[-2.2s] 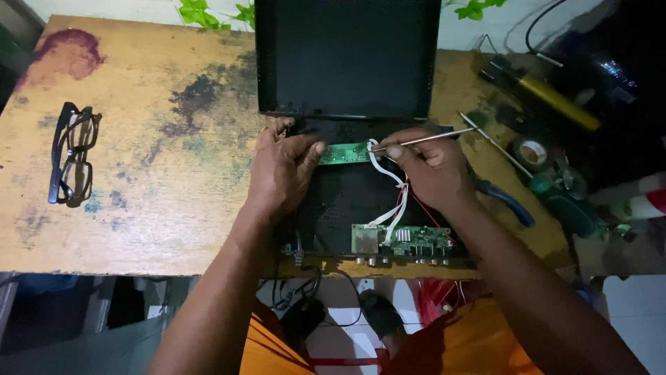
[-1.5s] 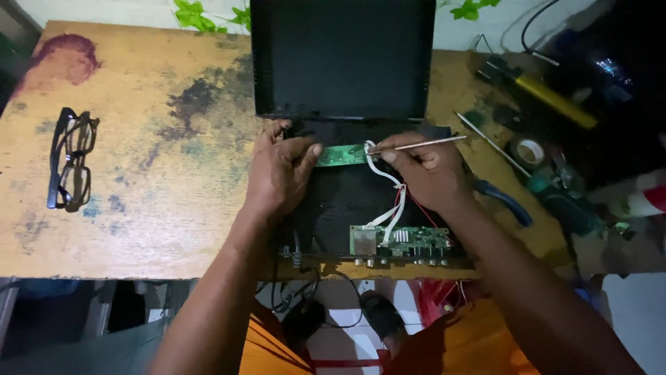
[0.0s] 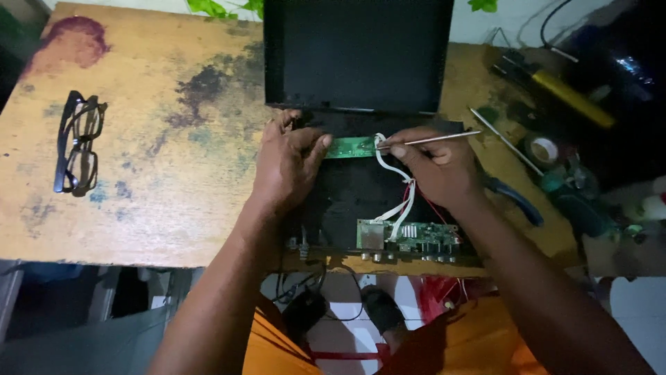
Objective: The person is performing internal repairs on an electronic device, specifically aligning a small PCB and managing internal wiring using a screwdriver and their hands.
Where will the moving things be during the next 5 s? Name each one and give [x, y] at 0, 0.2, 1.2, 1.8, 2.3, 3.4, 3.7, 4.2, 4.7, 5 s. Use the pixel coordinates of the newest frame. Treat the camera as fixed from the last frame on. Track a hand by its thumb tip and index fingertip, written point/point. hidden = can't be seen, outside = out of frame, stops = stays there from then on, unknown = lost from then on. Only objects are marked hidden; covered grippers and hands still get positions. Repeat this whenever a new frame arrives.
thin metal scraper tool: [427, 140] [429, 141] [420, 148] [422, 147] [421, 145] [409, 145] stops
right hand: [393, 146]/[390, 140] [394, 147]/[392, 140] [386, 152]/[384, 143] [388, 153]/[383, 144] [387, 152]/[382, 144] [385, 149]/[380, 142] stops

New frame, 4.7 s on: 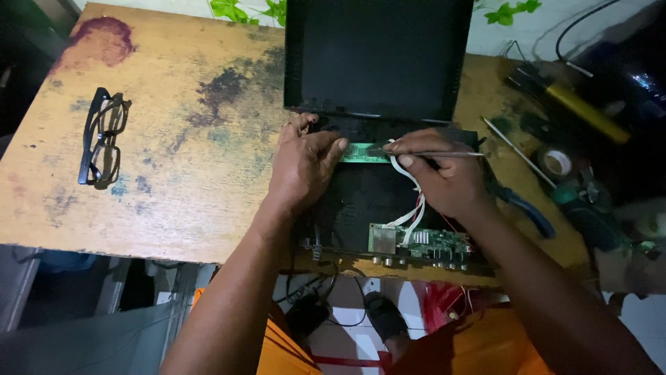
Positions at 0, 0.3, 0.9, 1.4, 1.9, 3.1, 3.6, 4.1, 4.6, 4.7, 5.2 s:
thin metal scraper tool: [427, 154] [426, 151] [424, 154] [425, 153] [426, 152] [426, 154] [419, 157] [419, 156] [412, 155] stops
right hand: [400, 154]/[393, 148] [400, 153]/[391, 147] [398, 155]/[389, 149] [397, 154]/[390, 150] [403, 153]/[395, 148] [394, 156]/[388, 150] [388, 158]/[379, 153] [388, 157]/[379, 149] [385, 155]/[377, 150] stops

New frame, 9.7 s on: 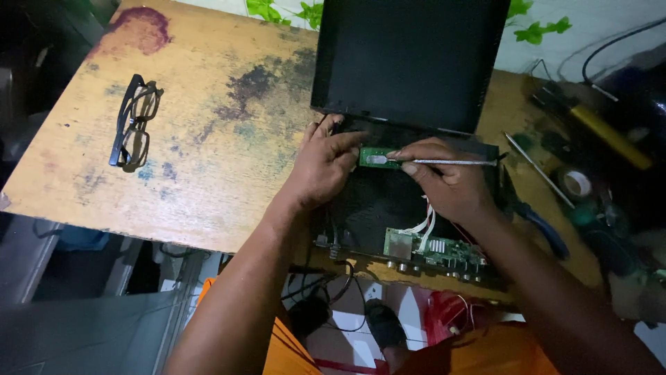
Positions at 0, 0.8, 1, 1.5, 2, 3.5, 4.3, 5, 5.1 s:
left hand: [356, 151]/[367, 137] [363, 161]/[370, 144] [366, 170]/[369, 149] [373, 170]/[366, 151] [374, 170]/[367, 153] [371, 174]/[369, 151] stops

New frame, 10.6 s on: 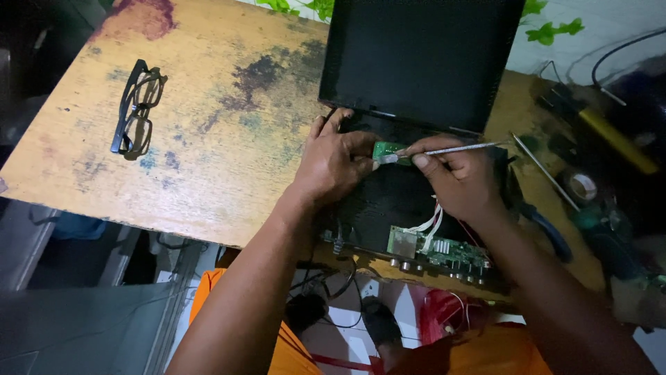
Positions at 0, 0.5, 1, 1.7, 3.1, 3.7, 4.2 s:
thin metal scraper tool: [442, 151] [443, 149] [447, 147] [456, 141] [558, 222] [547, 231] [548, 230]
narrow green circuit board: [398, 153] [396, 155] [397, 155] [406, 156] [423, 161] [428, 161] [432, 160]
left hand: [376, 167]/[377, 145] [374, 167]/[375, 145] [374, 167]/[376, 146] [374, 169]/[375, 146] [375, 167]/[365, 151] [382, 165]/[375, 145] [390, 165]/[382, 144]
right hand: [416, 155]/[408, 150] [417, 153]/[407, 148] [415, 151]/[404, 148] [429, 142]/[420, 136] [534, 225]/[519, 220] [515, 232]/[506, 227] [517, 235]/[506, 229]

